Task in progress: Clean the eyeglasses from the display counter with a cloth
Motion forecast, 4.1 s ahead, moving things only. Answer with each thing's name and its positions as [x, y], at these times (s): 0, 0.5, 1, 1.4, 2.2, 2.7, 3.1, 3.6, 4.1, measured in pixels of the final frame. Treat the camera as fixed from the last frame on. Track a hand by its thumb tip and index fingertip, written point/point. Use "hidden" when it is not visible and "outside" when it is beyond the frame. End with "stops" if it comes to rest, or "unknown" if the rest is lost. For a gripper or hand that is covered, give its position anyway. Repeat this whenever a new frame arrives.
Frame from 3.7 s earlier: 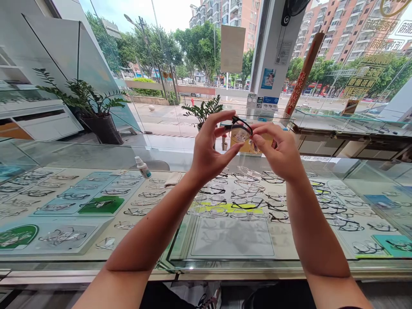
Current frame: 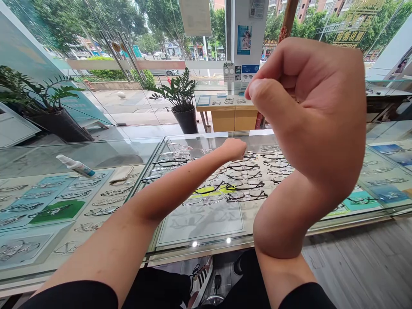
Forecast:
black-framed eyeglasses: hidden hidden [221, 137] [144, 110] [132, 108] [136, 105] [141, 103] [141, 104] [154, 112]
right hand: [255, 88]/[264, 115] [254, 87]/[262, 113] [239, 94]/[250, 115] [193, 128]/[190, 135] [144, 127]/[155, 132] [153, 119]/[163, 127] [192, 94]/[197, 86] [177, 101]/[179, 100] [161, 114]/[165, 99]

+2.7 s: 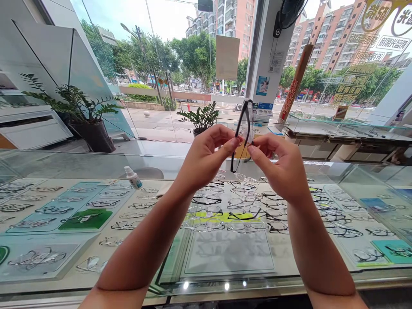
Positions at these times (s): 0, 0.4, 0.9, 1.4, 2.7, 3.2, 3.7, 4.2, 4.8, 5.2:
black-framed eyeglasses: [242, 137] [237, 135] [237, 136] [245, 142] [232, 129] [243, 138] [245, 141] [244, 146] stops
left hand: [248, 140]/[235, 144] [244, 140]/[230, 142] [244, 142]/[230, 143] [252, 147]/[239, 150] [241, 136]/[226, 139] [248, 145]/[235, 151] [247, 151]/[240, 152] [246, 156]/[242, 157] [244, 153]/[240, 157] [243, 152]/[242, 154]
right hand: [250, 148]/[251, 153] [276, 133]/[276, 127] [269, 137]/[269, 136] [249, 144]/[255, 134] [251, 149]/[248, 145] [233, 159]/[231, 148] [238, 157]/[233, 155] [240, 161]/[239, 168] [237, 159]/[237, 166] [237, 158]/[236, 163]

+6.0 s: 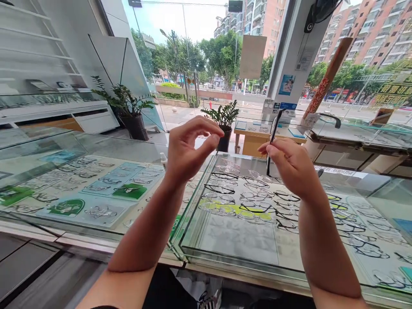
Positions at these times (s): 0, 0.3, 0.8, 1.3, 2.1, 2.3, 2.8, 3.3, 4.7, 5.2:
black-framed eyeglasses: [273, 140] [272, 140] [271, 142] [273, 142] [238, 179] [234, 182] [235, 182] [241, 178] [249, 174] [249, 173]
small white spray bottle: [164, 160] [164, 160] [164, 160] [169, 156] [209, 181] [214, 185] [216, 186] [221, 188] [168, 161] [168, 163]
left hand: [217, 137]/[219, 138] [160, 145]/[166, 148] [159, 155]/[157, 154] [180, 154]/[175, 154] [218, 168]/[219, 185] [225, 174]/[220, 189] [227, 177]/[220, 192] [232, 184]/[217, 195] [177, 162]/[170, 155] [191, 171]/[193, 162]
right hand: [268, 146]/[258, 156] [268, 148]/[258, 157] [266, 149]/[257, 156] [268, 150]/[259, 156] [237, 180]/[230, 190] [233, 185]/[228, 196] [235, 182]/[228, 194] [239, 177]/[231, 186] [251, 172]/[243, 178] [251, 171]/[243, 179]

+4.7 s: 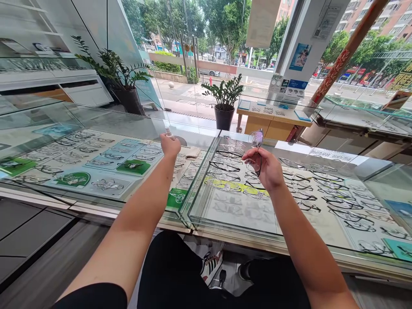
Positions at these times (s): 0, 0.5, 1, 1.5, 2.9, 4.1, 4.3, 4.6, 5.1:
beige cleaning cloth: [192, 153] [192, 153] [193, 148] [218, 143] [244, 163] [238, 166] stops
left hand: [178, 138]/[170, 131] [193, 149]/[194, 139] [194, 143]/[189, 142] [215, 132]/[210, 133] [242, 166]/[234, 166] [240, 155]/[235, 158] [240, 158]/[238, 157] [242, 161]/[241, 168] [244, 165]/[237, 169]
right hand: [258, 149]/[249, 155] [258, 149]/[249, 156] [258, 149]/[249, 156] [259, 148]/[250, 156] [255, 147]/[246, 146] [251, 150]/[241, 153] [250, 151]/[240, 156] stops

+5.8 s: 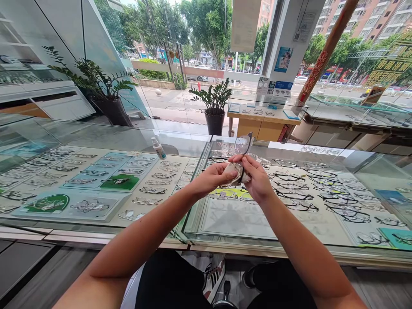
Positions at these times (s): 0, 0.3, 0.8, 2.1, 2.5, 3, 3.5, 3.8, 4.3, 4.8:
black-framed eyeglasses: [242, 156] [242, 156] [237, 156] [240, 160] [238, 161] [236, 161] [234, 165] [233, 166] stops
beige cleaning cloth: [232, 174] [231, 173] [227, 172] [217, 156] [219, 154] [221, 155] [221, 152] [221, 152] [221, 150] [225, 156]
left hand: [241, 173]/[230, 180] [241, 173]/[239, 173] [234, 161]/[231, 170] [212, 141]/[223, 143] [210, 143]/[223, 144] [216, 147]/[223, 147] [218, 153]/[226, 142] [228, 155]/[232, 146] [226, 155]/[209, 149] [229, 156]/[224, 161]
right hand: [242, 157]/[236, 163] [241, 156]/[235, 162] [234, 162]/[222, 160] [239, 159]/[235, 164] [234, 163]/[230, 168] [233, 164]/[231, 170] [230, 165]/[226, 171] [229, 167]/[226, 176] [231, 167]/[226, 176] [229, 169]/[226, 179]

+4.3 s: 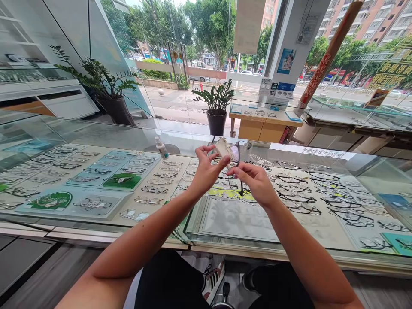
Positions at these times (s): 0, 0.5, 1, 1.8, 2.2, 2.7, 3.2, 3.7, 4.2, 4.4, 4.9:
beige cleaning cloth: [223, 150] [227, 156] [229, 161] [226, 163] [228, 163] [226, 160] [226, 158] [226, 163] [225, 163] [226, 161] [222, 159]
left hand: [229, 155]/[212, 150] [232, 157]/[227, 162] [229, 156]/[232, 163] [231, 158]/[231, 159] [228, 156]/[231, 167] [233, 162]/[231, 161] [233, 159]/[226, 157] [231, 159]/[234, 160] [232, 164]/[236, 162] [233, 165]/[232, 165] [234, 161]/[226, 165]
right hand: [234, 168]/[229, 177] [233, 170]/[228, 180] [235, 167]/[230, 174] [233, 169]/[229, 176] [234, 169]/[230, 175] [232, 170]/[230, 177] [233, 169]/[229, 177] [234, 168]/[232, 175] [234, 170]/[231, 177] [233, 170]/[230, 178] [228, 174]/[226, 183]

